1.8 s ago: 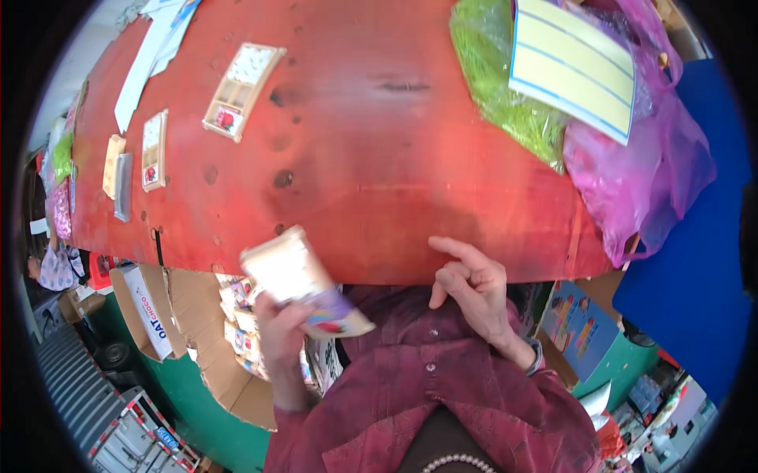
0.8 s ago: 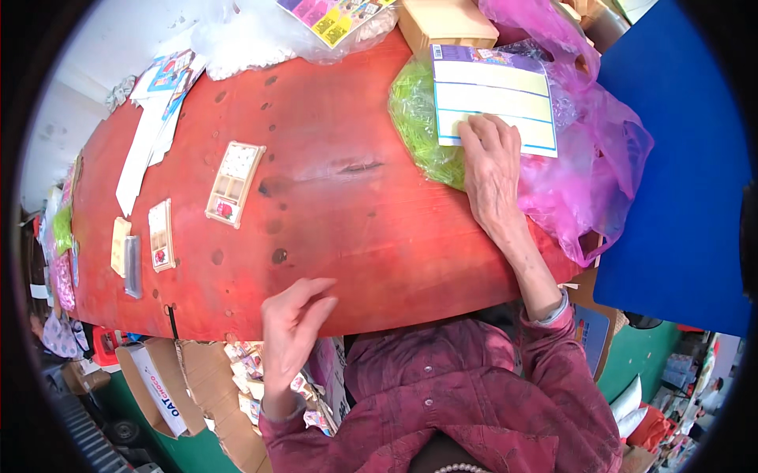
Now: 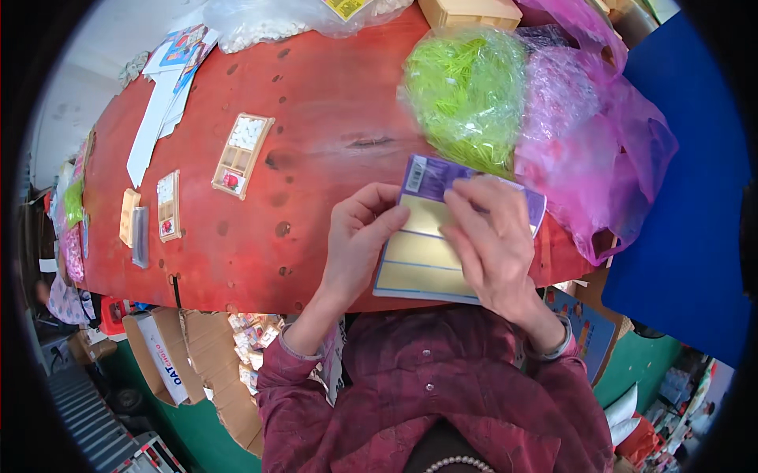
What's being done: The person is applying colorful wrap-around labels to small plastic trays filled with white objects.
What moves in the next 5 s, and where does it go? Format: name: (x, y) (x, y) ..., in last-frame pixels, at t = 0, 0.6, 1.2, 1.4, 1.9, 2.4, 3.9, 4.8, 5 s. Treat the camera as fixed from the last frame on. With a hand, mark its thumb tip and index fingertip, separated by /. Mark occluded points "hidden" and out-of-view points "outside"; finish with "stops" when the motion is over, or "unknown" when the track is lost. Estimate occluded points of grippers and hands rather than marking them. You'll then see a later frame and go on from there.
folded label sheet with pale yellow backing: (452, 234) (454, 270) (457, 273) (460, 275) (461, 275) (462, 275) (515, 95) stops
purple wrap-around label: (477, 187) (445, 215) (454, 225) (457, 228) (459, 228) (457, 228) (607, 299) (510, 251) (475, 248)
plastic tray of white pieces: (242, 155) (242, 155) (242, 155) (242, 155) (242, 155) (242, 155) (242, 153) (384, 226) (384, 226)
left hand: (405, 208)/(412, 198) (444, 243)/(447, 236) (448, 249)/(447, 243) (450, 253)/(449, 245) (447, 255)/(449, 247) (444, 254)/(447, 245) (243, 154)/(224, 137) (446, 325)/(453, 277) (406, 294)/(439, 251)
right hand: (451, 231)/(456, 196) (457, 241)/(453, 217) (464, 248)/(466, 232) (465, 250)/(469, 235) (467, 248)/(469, 236) (465, 245)/(465, 234) (649, 250)/(643, 241) (542, 249)/(538, 248) (438, 293)/(436, 272)

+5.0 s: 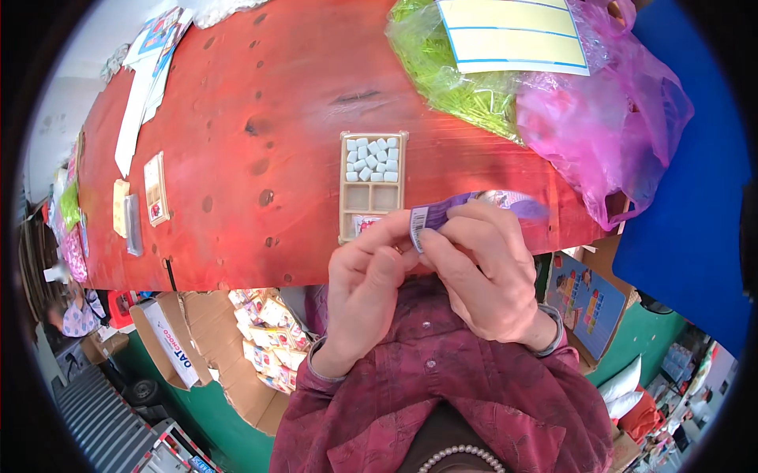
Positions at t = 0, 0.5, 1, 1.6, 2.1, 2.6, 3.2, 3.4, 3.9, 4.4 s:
purple wrap-around label: (474, 208) (399, 241) (369, 210) (374, 199) (371, 206) (335, 285) (337, 306) (342, 307) (378, 302) (420, 295)
plastic tray of white pieces: (372, 187) (372, 187) (372, 187) (373, 188) (370, 194) (330, 271) (328, 278) (343, 275) (410, 297) (443, 316)
left hand: (387, 264)/(429, 211) (346, 251)/(346, 228) (328, 207)/(314, 199) (335, 196)/(323, 191) (336, 205)/(321, 201) (322, 301)/(300, 297) (323, 317)/(285, 307) (334, 317)/(286, 308) (373, 343)/(335, 337) (402, 372)/(379, 357)
right hand: (430, 260)/(425, 235) (442, 244)/(444, 208) (413, 215)/(418, 175) (410, 198)/(416, 166) (403, 204)/(412, 174) (361, 274)/(363, 236) (367, 298)/(364, 271) (376, 298)/(365, 254) (397, 305)/(383, 285) (437, 306)/(422, 302)

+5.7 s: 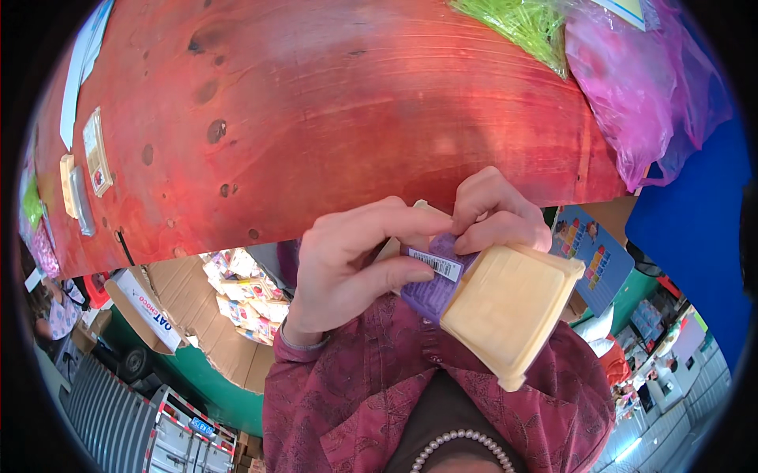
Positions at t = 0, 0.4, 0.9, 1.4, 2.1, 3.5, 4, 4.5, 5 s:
purple wrap-around label: (436, 278) (434, 276) (407, 306) (419, 279) (386, 239) (269, 328) hidden hidden hidden
plastic tray of white pieces: (480, 293) (472, 296) (439, 333) (450, 304) (386, 202) (264, 327) hidden hidden hidden
plastic tray of white pieces: (97, 151) (97, 151) (97, 151) (97, 151) (97, 151) (97, 151) (97, 151) (111, 132) (213, 43)
left hand: (434, 275)/(436, 230) (426, 275)/(417, 235) (419, 257)/(417, 240) (371, 394)/(399, 292) (377, 255)/(381, 209) (274, 327)/(268, 321) (170, 295)/(164, 291) (124, 150)/(104, 145) (237, 84)/(191, 54)
right hand: (455, 279)/(456, 246) (452, 286)/(455, 251) (444, 317)/(440, 287) (438, 290)/(437, 255) (417, 236)/(420, 198) (418, 173)/(415, 159) (421, 167)/(417, 156) (589, 38)/(598, 2) outside

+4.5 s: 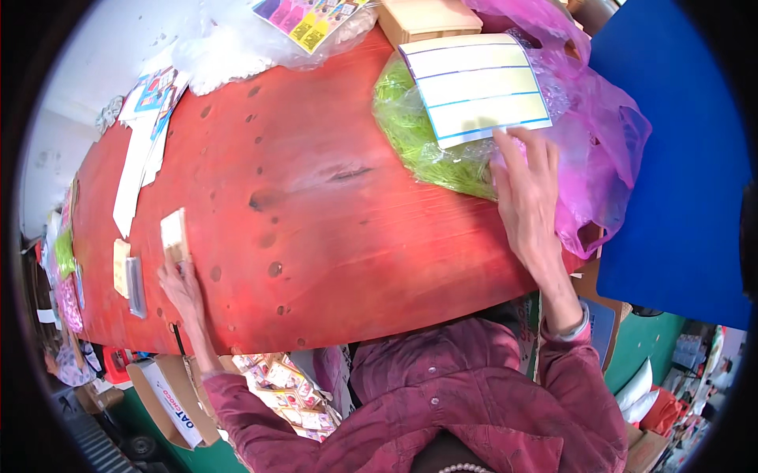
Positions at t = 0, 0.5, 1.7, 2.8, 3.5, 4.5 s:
folded label sheet with pale yellow backing: (476, 88) (472, 74) (438, 218) (455, 212) (458, 215) (460, 220)
plastic tray of white pieces: (176, 242) (272, 208) stops
pink wrap-around label: hidden hidden (420, 278) (411, 258) (419, 272) (421, 265)
left hand: (185, 260)/(166, 249) (287, 237)/(256, 211) (362, 249)/(374, 245) (390, 255)/(414, 260) (410, 261)/(420, 272) (414, 271)/(426, 269)
right hand: (503, 168)/(500, 138) (488, 124)/(478, 102) (487, 168)/(485, 159) (419, 277)/(415, 255) (426, 278)/(420, 262) (440, 279)/(426, 263)

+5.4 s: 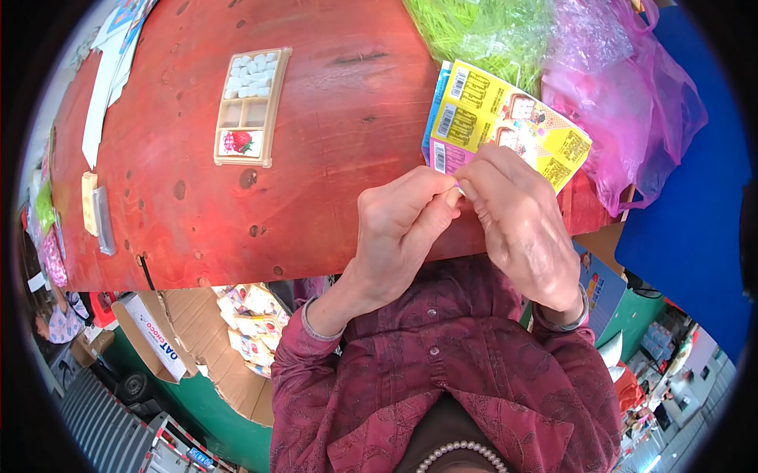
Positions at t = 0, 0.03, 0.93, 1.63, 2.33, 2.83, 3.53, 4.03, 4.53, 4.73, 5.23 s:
folded label sheet with pale yellow backing: (502, 140) (502, 140) (483, 166) (392, 87) (593, 59) stops
plastic tray of white pieces: (251, 106) (251, 106) (251, 106) (251, 106) (251, 106) (290, 113) (418, 182) stops
pink wrap-around label: (459, 189) (462, 189) (469, 219) (601, 217) (614, 248) (601, 262) (570, 223) (440, 232) (409, 229) (413, 213) (414, 197)
left hand: (449, 195)/(456, 193) (448, 195)/(456, 192) (420, 215)/(426, 206) (243, 273)/(239, 277) outside (320, 149)/(280, 107) (490, 348)/(482, 216) (403, 271)/(402, 211) (370, 227)/(357, 213) (373, 210)/(365, 203) (378, 196)/(368, 193)
right hand: (474, 195)/(471, 186) (474, 193)/(472, 184) (446, 195)/(450, 201) (660, 223)/(663, 216) (652, 228)/(649, 238) (646, 210)/(642, 226) (576, 264)/(578, 255) (480, 247)/(500, 192) (456, 230)/(469, 206) (452, 213)/(467, 192) (447, 196)/(464, 185)

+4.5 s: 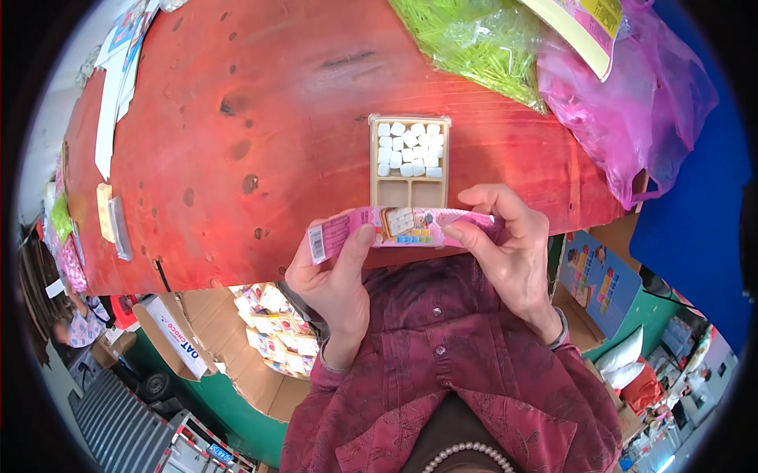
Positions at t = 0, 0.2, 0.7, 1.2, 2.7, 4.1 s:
plastic tray of white pieces: (410, 177) (410, 177) (408, 179) (390, 203) (451, 313) (460, 310)
pink wrap-around label: (403, 227) (408, 211) (411, 194) (394, 220) (420, 291) (430, 291)
left hand: (364, 226)/(351, 213) (367, 209)/(360, 202) (375, 194)/(364, 192) (359, 225)/(348, 222) (399, 340)/(389, 330) (418, 316)/(416, 297)
right hand: (452, 227)/(465, 201) (448, 209)/(464, 187) (444, 192)/(462, 179) (425, 214)/(445, 201) (444, 304)/(428, 285) (449, 292)/(441, 264)

